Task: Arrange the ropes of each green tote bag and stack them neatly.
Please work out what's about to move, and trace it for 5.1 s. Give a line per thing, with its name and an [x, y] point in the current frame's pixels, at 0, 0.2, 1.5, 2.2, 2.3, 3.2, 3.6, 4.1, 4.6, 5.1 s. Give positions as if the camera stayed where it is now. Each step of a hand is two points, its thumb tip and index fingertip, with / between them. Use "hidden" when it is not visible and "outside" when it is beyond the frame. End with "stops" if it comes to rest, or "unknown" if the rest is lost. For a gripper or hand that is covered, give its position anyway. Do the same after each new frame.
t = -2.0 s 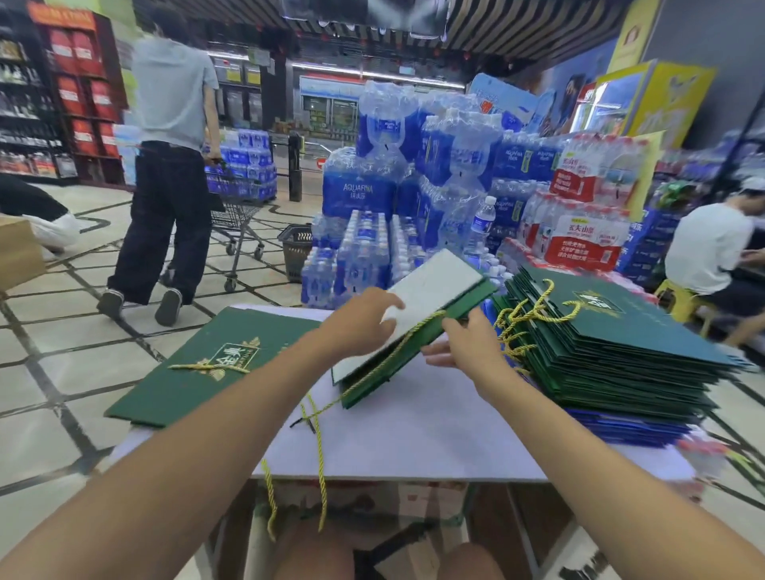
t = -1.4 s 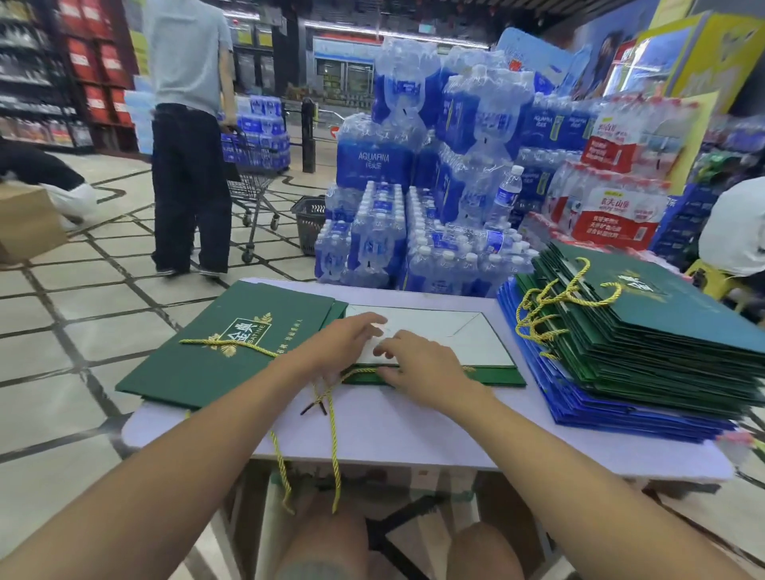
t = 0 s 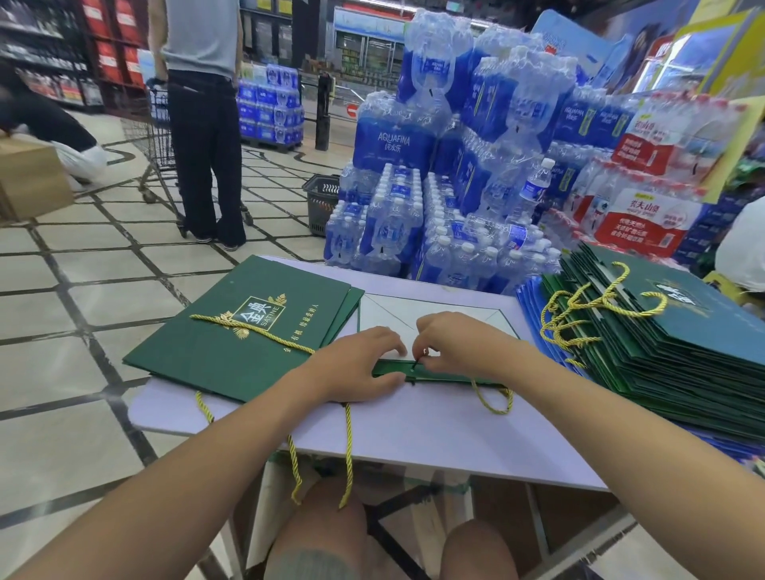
green tote bag with gold logo: [436, 341] [436, 340] [451, 335] [449, 339] [446, 339] [451, 324] [481, 250] [433, 370] [434, 371] [442, 354]
left hand: [402, 374]/[405, 355] [402, 372]/[405, 358] [403, 343]/[400, 342] [404, 373]/[399, 368] [406, 377]/[396, 359] [418, 325]/[412, 321] [435, 225]/[444, 170] [448, 334]/[455, 314] [439, 333]/[424, 307] [418, 340]/[423, 320]
right hand: [423, 357]/[416, 364] [421, 359]/[412, 365] [413, 360]/[416, 364] [441, 288]/[440, 294] [429, 286]/[429, 303] [472, 349]/[449, 322] [525, 242]/[534, 208] [441, 379]/[451, 344] [439, 387]/[449, 351] [451, 368]/[473, 339]

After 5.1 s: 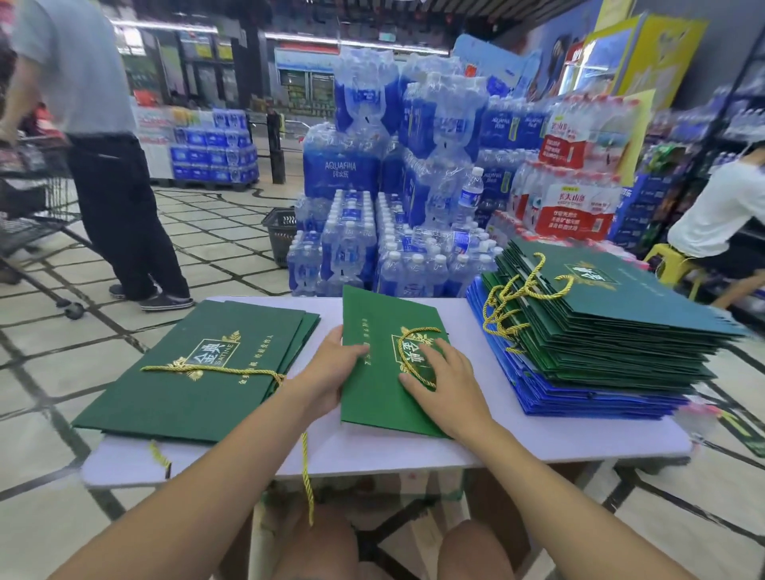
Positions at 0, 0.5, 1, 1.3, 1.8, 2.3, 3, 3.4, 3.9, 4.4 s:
green tote bag with gold logo: [394, 361] [422, 196] [593, 266] [599, 277] stops
dark green tote bag with gold logo: [201, 365] [201, 365] [201, 365] [201, 365] [214, 366] [336, 378] [377, 349] [381, 347] [393, 352] [391, 353]
green tote bag with leaf print: hidden hidden hidden hidden hidden [202, 359] [202, 359] [168, 389] [206, 368] [206, 368]
left hand: [367, 351]/[371, 332] [381, 202]/[371, 167] [563, 261]/[541, 258] [514, 246]/[487, 241] [260, 355]/[233, 343] [341, 379]/[344, 348] [324, 360]/[337, 330] [265, 339]/[271, 323] [352, 383]/[356, 351] [355, 387]/[356, 348]
right hand: [402, 373]/[421, 342] [456, 201]/[483, 195] [635, 269]/[669, 255] [624, 233]/[634, 241] [349, 330]/[359, 312] [366, 371]/[362, 359] [389, 334]/[381, 322] [414, 359]/[394, 343] [437, 341]/[436, 326] [432, 352]/[435, 350]

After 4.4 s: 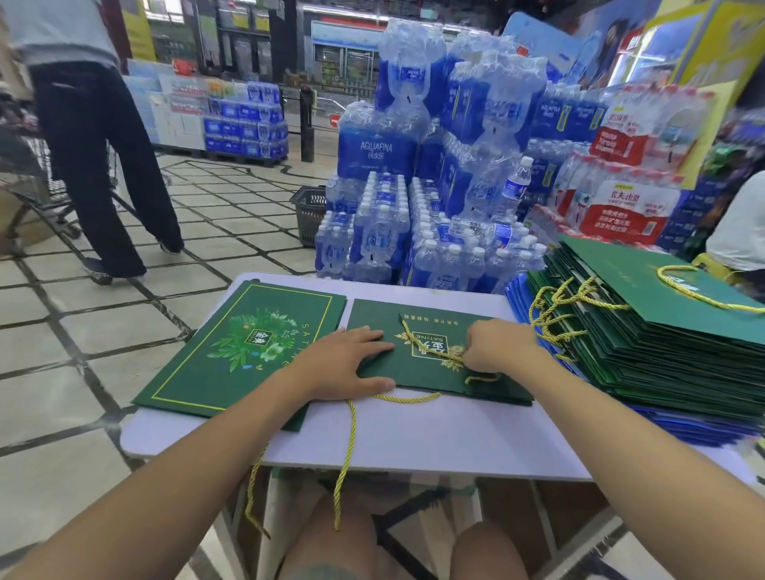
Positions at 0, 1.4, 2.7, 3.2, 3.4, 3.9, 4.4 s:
dark green tote bag with gold logo: [433, 349] [423, 347] [419, 343] [422, 343] [421, 331] [440, 222] [416, 360]
left hand: [392, 380]/[393, 339] [382, 354]/[390, 347] [391, 371]/[393, 343] [390, 380]/[394, 345] [396, 346]/[392, 339] [387, 241]/[386, 219] [416, 369]/[409, 367]
right hand: [472, 351]/[474, 349] [399, 349]/[400, 358] [417, 325]/[413, 327] [414, 319]/[410, 316] [411, 359]/[406, 333] [469, 207]/[466, 207] [464, 355]/[470, 334]

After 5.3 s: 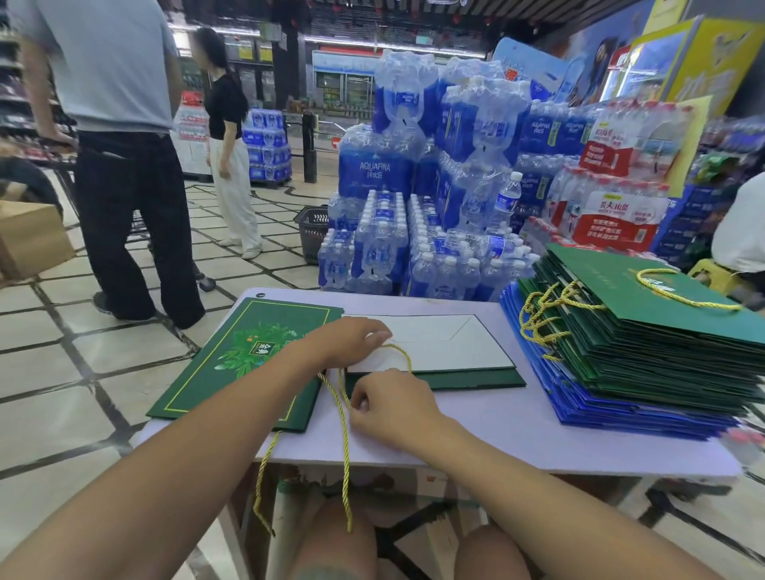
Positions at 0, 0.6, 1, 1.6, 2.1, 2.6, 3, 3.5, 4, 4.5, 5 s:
dark green tote bag with gold logo: [433, 350] [435, 345] [426, 353] [424, 347] [421, 347] [422, 348] [428, 348] [428, 345] [421, 347] [423, 330] [428, 294]
left hand: [386, 333]/[388, 337] [429, 362]/[425, 363] [412, 335]/[420, 367] [436, 382]/[437, 358] [435, 377]/[434, 361] [433, 372]/[433, 368] [427, 361]/[434, 358] [427, 362]/[435, 357] [432, 371]/[435, 367] [439, 343]/[441, 333] [371, 289]/[387, 299]
right hand: [358, 407]/[359, 411] [449, 351]/[447, 357] [458, 308]/[454, 310] [475, 360]/[476, 361] [468, 362]/[469, 365] [471, 363]/[476, 377] [473, 365]/[483, 386] [463, 377]/[457, 396] [469, 332]/[475, 340] [472, 314]/[472, 296] [441, 308]/[453, 288]

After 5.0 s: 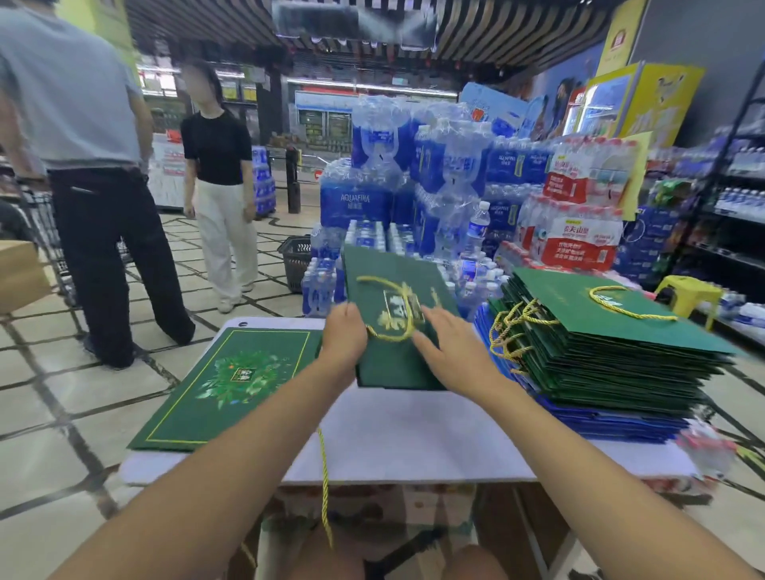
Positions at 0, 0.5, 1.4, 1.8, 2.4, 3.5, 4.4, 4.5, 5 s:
dark green tote bag with gold logo: [400, 317] [417, 389] [410, 390] [407, 329] [641, 257] [535, 299] stops
green tote bag with leaf print: [233, 383] [233, 383] [233, 383] [233, 383] [233, 383] [250, 386] [349, 369] stops
left hand: [347, 315]/[362, 323] [393, 364]/[392, 341] [376, 379]/[364, 353] [356, 330]/[349, 304] [552, 254]/[540, 225] [255, 396]/[255, 383] [339, 378]/[351, 364] [331, 379]/[347, 367] [382, 401]/[374, 367]
right hand: [411, 330]/[423, 311] [391, 419]/[402, 382] [433, 405]/[464, 384] [441, 317]/[453, 306] [649, 255]/[651, 261] [303, 377]/[299, 372] [380, 385]/[381, 386] [387, 373]/[383, 373] [472, 385]/[452, 382]

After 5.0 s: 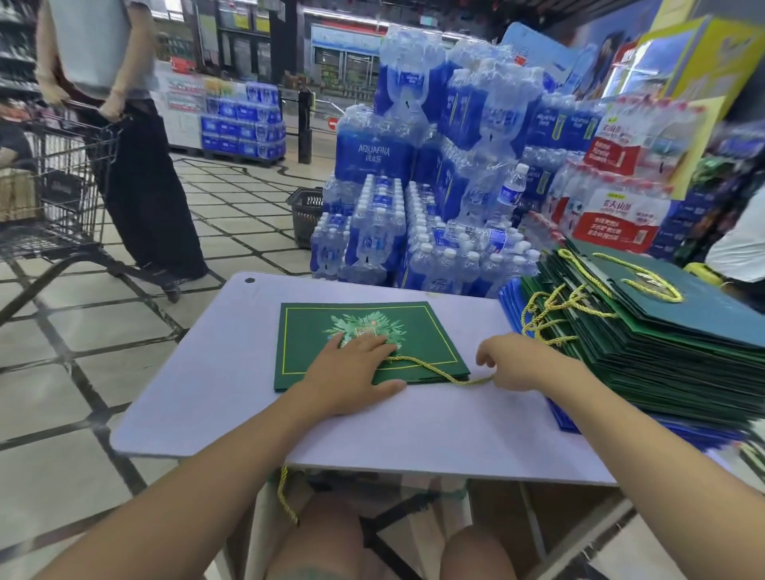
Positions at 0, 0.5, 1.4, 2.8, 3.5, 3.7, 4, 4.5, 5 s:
left hand: [404, 379]/[396, 341] [405, 378]/[397, 340] [404, 378]/[397, 342] [389, 344]/[392, 358] [390, 363]/[365, 318] [386, 375]/[355, 327] [387, 380]/[354, 329] [363, 351]/[336, 309] [285, 320]/[276, 278]
right hand: [503, 371]/[479, 364] [433, 343]/[437, 334] [411, 373]/[403, 353] [412, 364]/[407, 378] [400, 345]/[407, 355] [415, 303]/[409, 309] [367, 308]/[367, 305] [388, 315]/[394, 309] [419, 355]/[430, 340]

